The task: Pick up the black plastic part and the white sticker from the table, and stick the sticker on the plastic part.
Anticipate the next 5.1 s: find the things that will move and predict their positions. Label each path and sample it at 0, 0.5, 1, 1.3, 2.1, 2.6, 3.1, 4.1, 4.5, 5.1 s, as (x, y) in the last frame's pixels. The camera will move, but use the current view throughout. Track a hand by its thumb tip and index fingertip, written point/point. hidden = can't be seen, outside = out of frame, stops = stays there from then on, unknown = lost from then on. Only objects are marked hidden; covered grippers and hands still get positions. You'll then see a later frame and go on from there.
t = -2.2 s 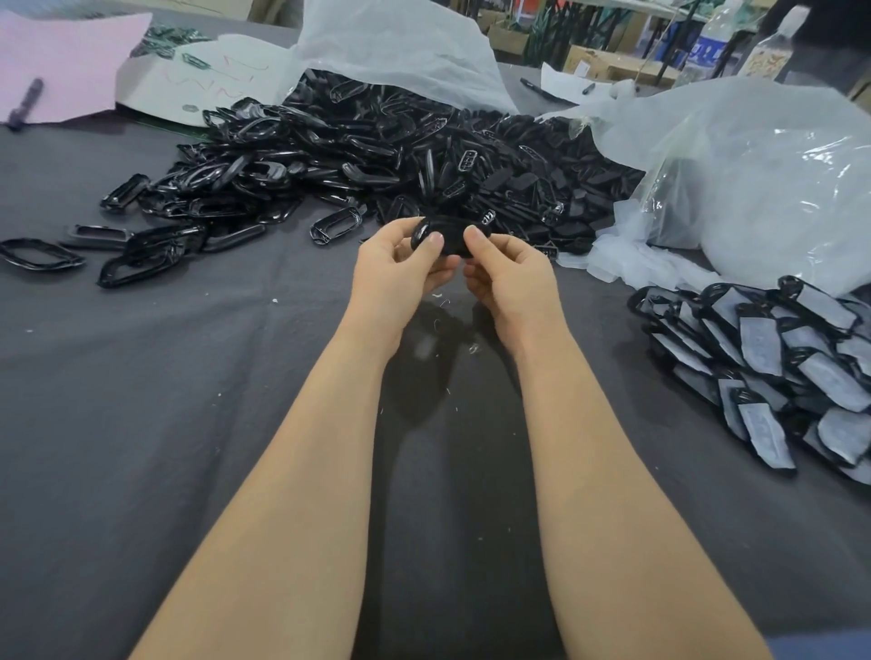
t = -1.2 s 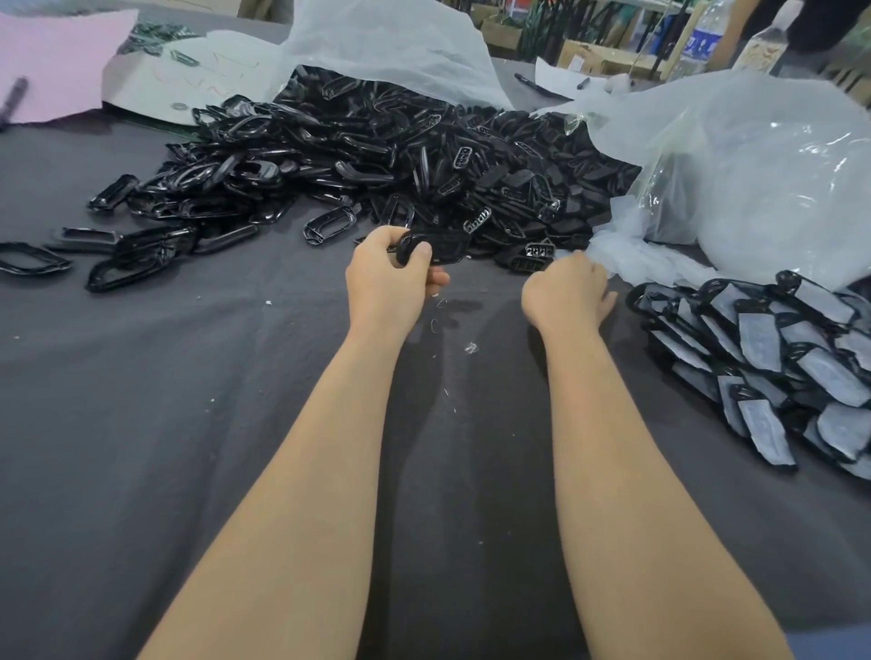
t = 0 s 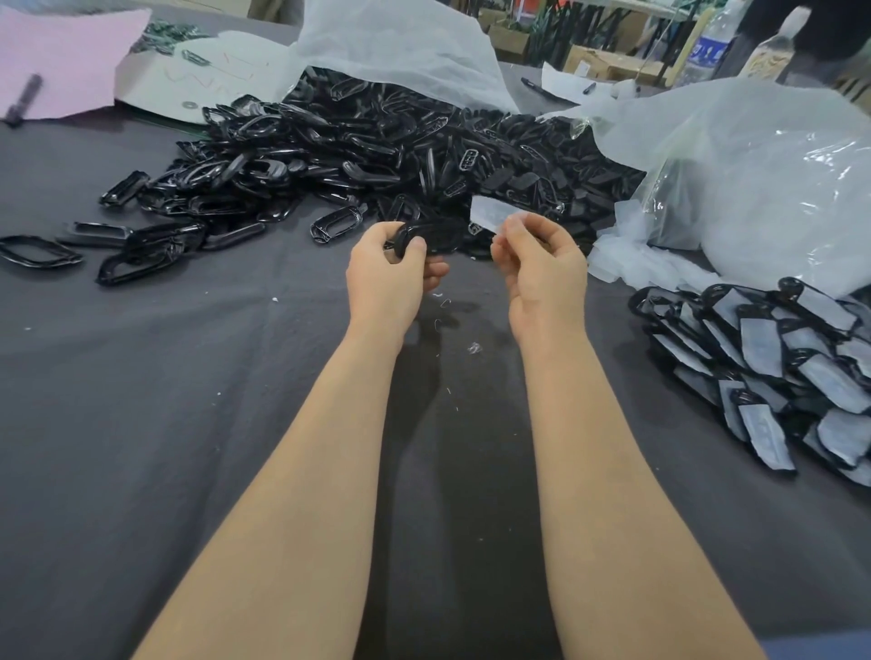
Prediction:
black oval plastic part: (427, 240) (437, 236) (448, 235) (446, 235) (446, 241) stops
white translucent sticker: (497, 215) (450, 236) (459, 235) (453, 235) (451, 241) stops
left hand: (412, 242)/(412, 229) (427, 235)/(439, 218) (440, 225)/(444, 222) (434, 234)/(438, 224) (429, 236)/(433, 225) (426, 239)/(434, 232) (439, 247)/(437, 232) (428, 249)/(442, 231) (425, 238)/(437, 238) (423, 235)/(433, 238)
right hand: (507, 224)/(513, 221) (468, 235)/(466, 234) (476, 231)/(480, 231) (474, 228)/(477, 231) (470, 239)/(460, 239) (469, 235)/(462, 240) (459, 239)/(463, 237) (462, 244)/(461, 241) (458, 245)/(460, 245) (455, 246)/(456, 246)

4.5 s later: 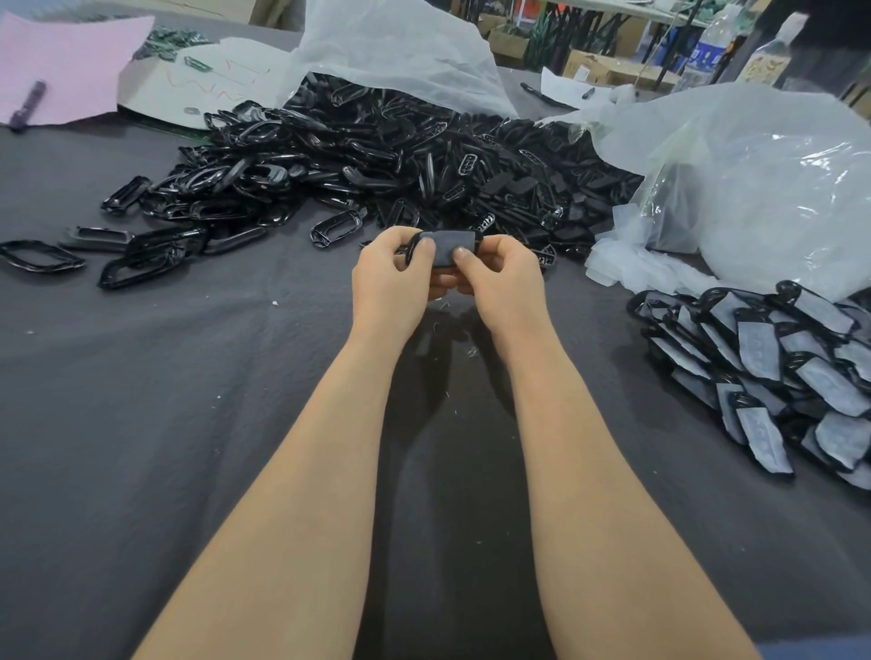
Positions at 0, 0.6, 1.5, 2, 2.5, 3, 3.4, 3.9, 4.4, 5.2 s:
left hand: (424, 241)/(435, 241) (422, 238)/(431, 241) (437, 248)/(442, 235) (448, 252)/(453, 244) (441, 251)/(439, 238) (433, 257)/(433, 237) (430, 262)/(439, 235) (425, 247)/(435, 239) (422, 244)/(434, 238) (432, 241)/(437, 241)

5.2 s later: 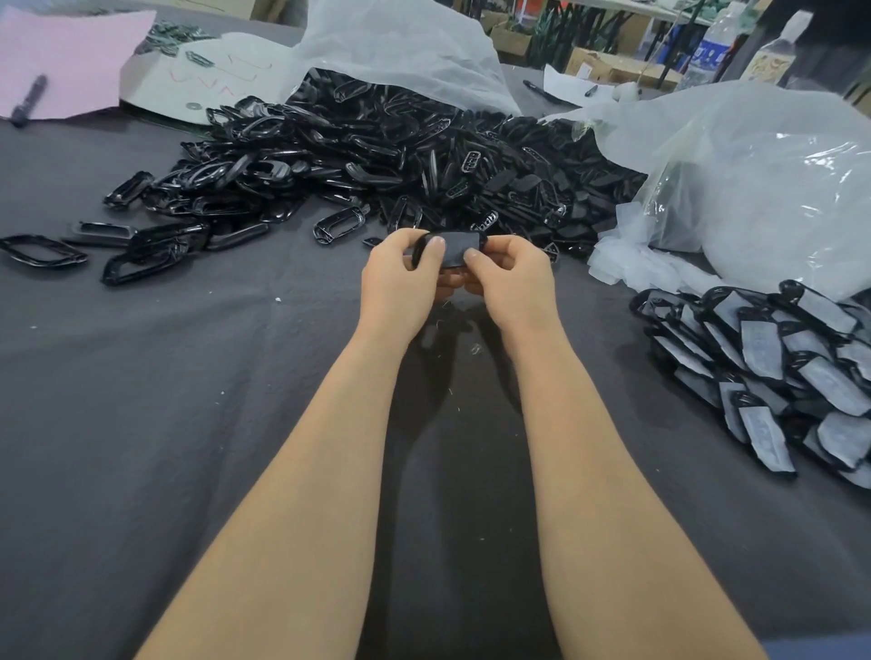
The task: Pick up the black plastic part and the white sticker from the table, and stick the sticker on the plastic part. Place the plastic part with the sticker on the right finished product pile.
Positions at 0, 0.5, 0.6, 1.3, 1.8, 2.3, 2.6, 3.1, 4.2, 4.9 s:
black oval plastic part: (449, 249) (491, 235) (551, 232) (735, 306) (754, 322) stops
white translucent sticker: (455, 249) (493, 235) (552, 232) (739, 315) (757, 323) stops
black oval plastic frame: (340, 225) (340, 225) (340, 225) (340, 225) (338, 225) (336, 226) (359, 214) (426, 243) (452, 246) (453, 248)
small black logo insert: hidden (377, 247) (377, 247) (377, 247) (392, 248) (402, 230) (425, 241) (489, 227) (458, 247) (461, 247)
left hand: (436, 239)/(440, 238) (483, 243)/(480, 223) (543, 237)/(533, 223) (734, 292)/(702, 265) (351, 210)/(351, 197) (326, 236)/(313, 213) (344, 225)/(351, 218) (408, 244)/(425, 252) (435, 240)/(440, 226) (435, 246)/(438, 229)
right hand: (467, 252)/(468, 246) (502, 244)/(517, 233) (565, 244)/(588, 222) (774, 313)/(820, 290) (406, 240)/(404, 227) (394, 224)/(400, 221) (416, 230)/(417, 223) (498, 229)/(502, 222) (472, 243)/(481, 237) (505, 233)/(506, 237)

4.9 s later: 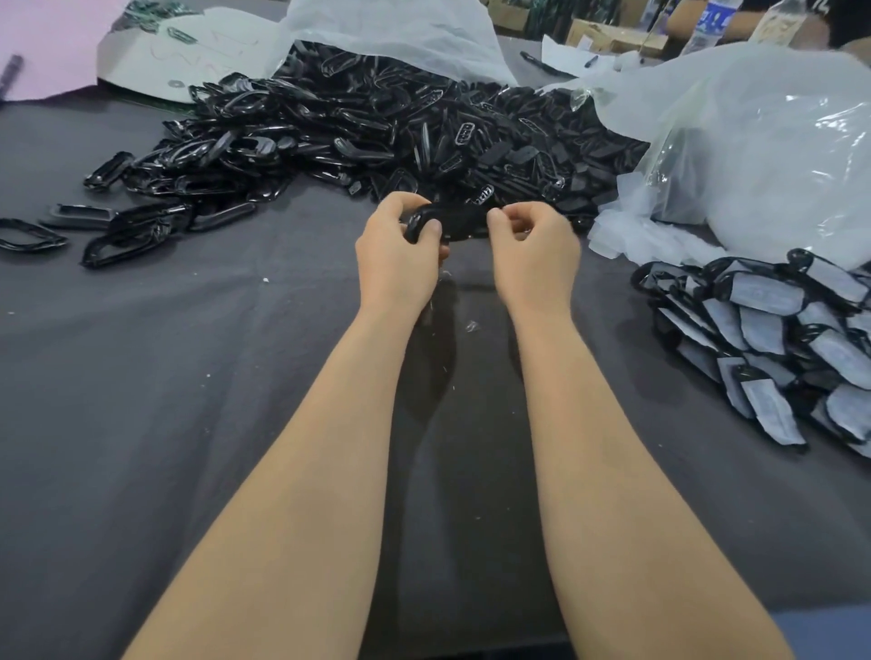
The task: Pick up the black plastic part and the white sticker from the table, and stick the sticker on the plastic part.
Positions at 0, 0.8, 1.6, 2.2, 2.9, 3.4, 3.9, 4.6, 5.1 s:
black oval plastic frame: (446, 223) (438, 219) (431, 202) (437, 215) (417, 208) (426, 210) (461, 214) (440, 213) (445, 213)
small black logo insert: (456, 223) (445, 219) (438, 200) (444, 215) (424, 207) (432, 209) (466, 215) (447, 213) hidden
bunch of white stickers: (619, 233) (513, 228) (483, 240) (456, 245) stops
white translucent sticker: hidden hidden hidden (477, 229) (486, 213) (514, 208) (505, 211) (474, 183) (457, 211)
left hand: (428, 221)/(430, 203) (420, 224)/(422, 202) (412, 215)/(410, 190) (425, 219)/(425, 197) (399, 222)/(399, 199) (407, 222)/(410, 198) (442, 222)/(447, 201) (421, 218)/(424, 197) (438, 219)/(447, 196)
right hand: (500, 206)/(502, 211) (547, 200)/(549, 187) (510, 236)/(519, 208) (478, 240)/(488, 218) (495, 217)/(495, 215) (517, 220)/(507, 204) (481, 214)/(477, 229) (487, 192)/(492, 184) (481, 209)/(476, 208)

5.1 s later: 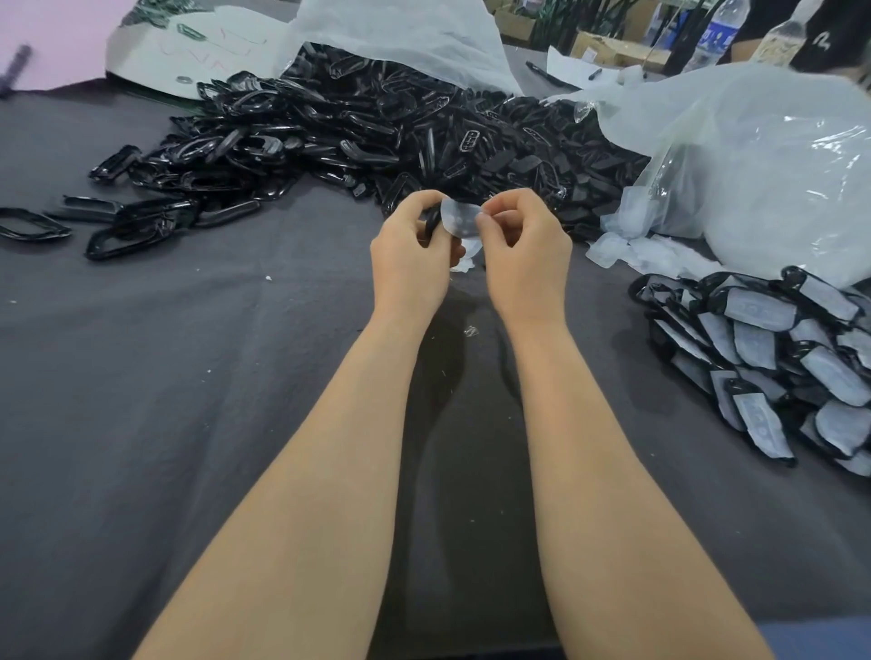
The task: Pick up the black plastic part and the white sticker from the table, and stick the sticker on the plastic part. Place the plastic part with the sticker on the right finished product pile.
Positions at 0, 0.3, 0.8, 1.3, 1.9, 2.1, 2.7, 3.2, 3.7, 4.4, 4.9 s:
black oval plastic frame: (450, 219) (464, 217) (466, 218) (462, 225) (462, 223) (466, 223) (461, 232) (459, 226) (461, 224) (468, 228) (507, 211)
white translucent sticker: (461, 218) (473, 220) (475, 219) (475, 227) (468, 223) (470, 223) (467, 232) (465, 226) (465, 224) (472, 228) (511, 211)
left hand: (443, 225)/(453, 203) (450, 223)/(462, 201) (456, 219)/(467, 200) (450, 223)/(464, 208) (448, 222)/(451, 204) (451, 215)/(453, 203) (435, 219)/(445, 216) (444, 224)/(447, 204) (445, 230)/(445, 197) (453, 228)/(454, 196) (492, 212)/(481, 199)
right hand: (485, 216)/(481, 215) (491, 212)/(498, 206) (492, 213)/(485, 237) (494, 218)/(487, 237) (480, 219)/(478, 230) (482, 224)/(476, 229) (482, 225)/(482, 223) (471, 234)/(478, 226) (472, 239)/(478, 225) (490, 232)/(490, 228) (538, 214)/(539, 207)

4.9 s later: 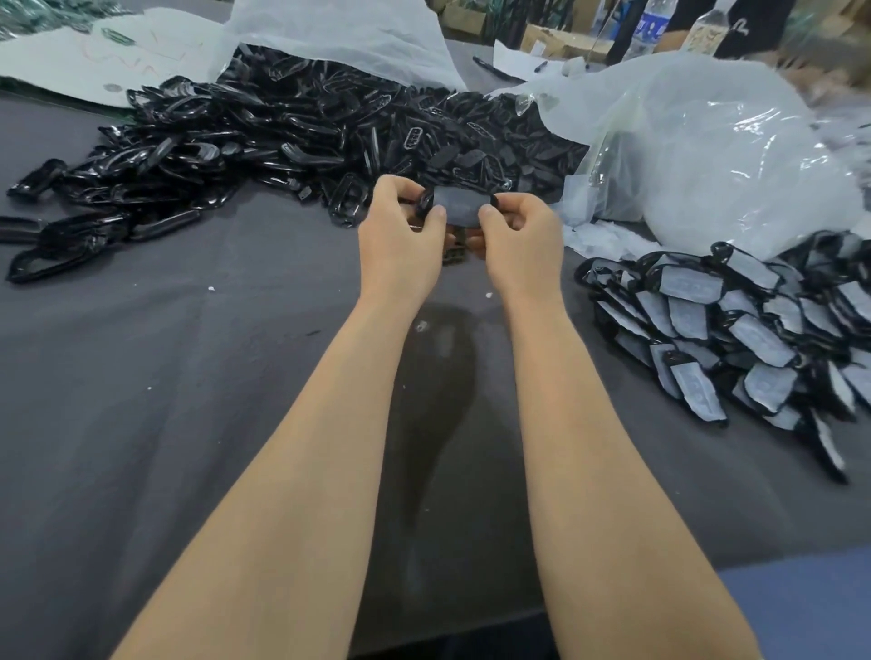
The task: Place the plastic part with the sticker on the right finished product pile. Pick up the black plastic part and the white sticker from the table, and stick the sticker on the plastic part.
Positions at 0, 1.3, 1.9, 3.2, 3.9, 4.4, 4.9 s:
black oval plastic frame: (456, 207) (703, 278) stops
white translucent sticker: (460, 207) (707, 279) stops
black oval plastic frame: (348, 200) hidden (309, 197) (385, 213) (399, 209) (407, 211) (409, 213)
small black logo insert: hidden hidden hidden (434, 209) (416, 210) stops
left hand: (439, 209)/(427, 197) (404, 204)/(404, 190) (297, 201)/(297, 190) (364, 219)/(369, 197) (379, 204)/(381, 195) (394, 210)/(393, 196) (395, 211)/(394, 191)
right hand: (485, 208)/(484, 201) (425, 222)/(425, 215) (343, 220)/(355, 204) (451, 221)/(460, 207) (440, 220)/(428, 200) (435, 215)/(436, 205) (433, 218)/(438, 206)

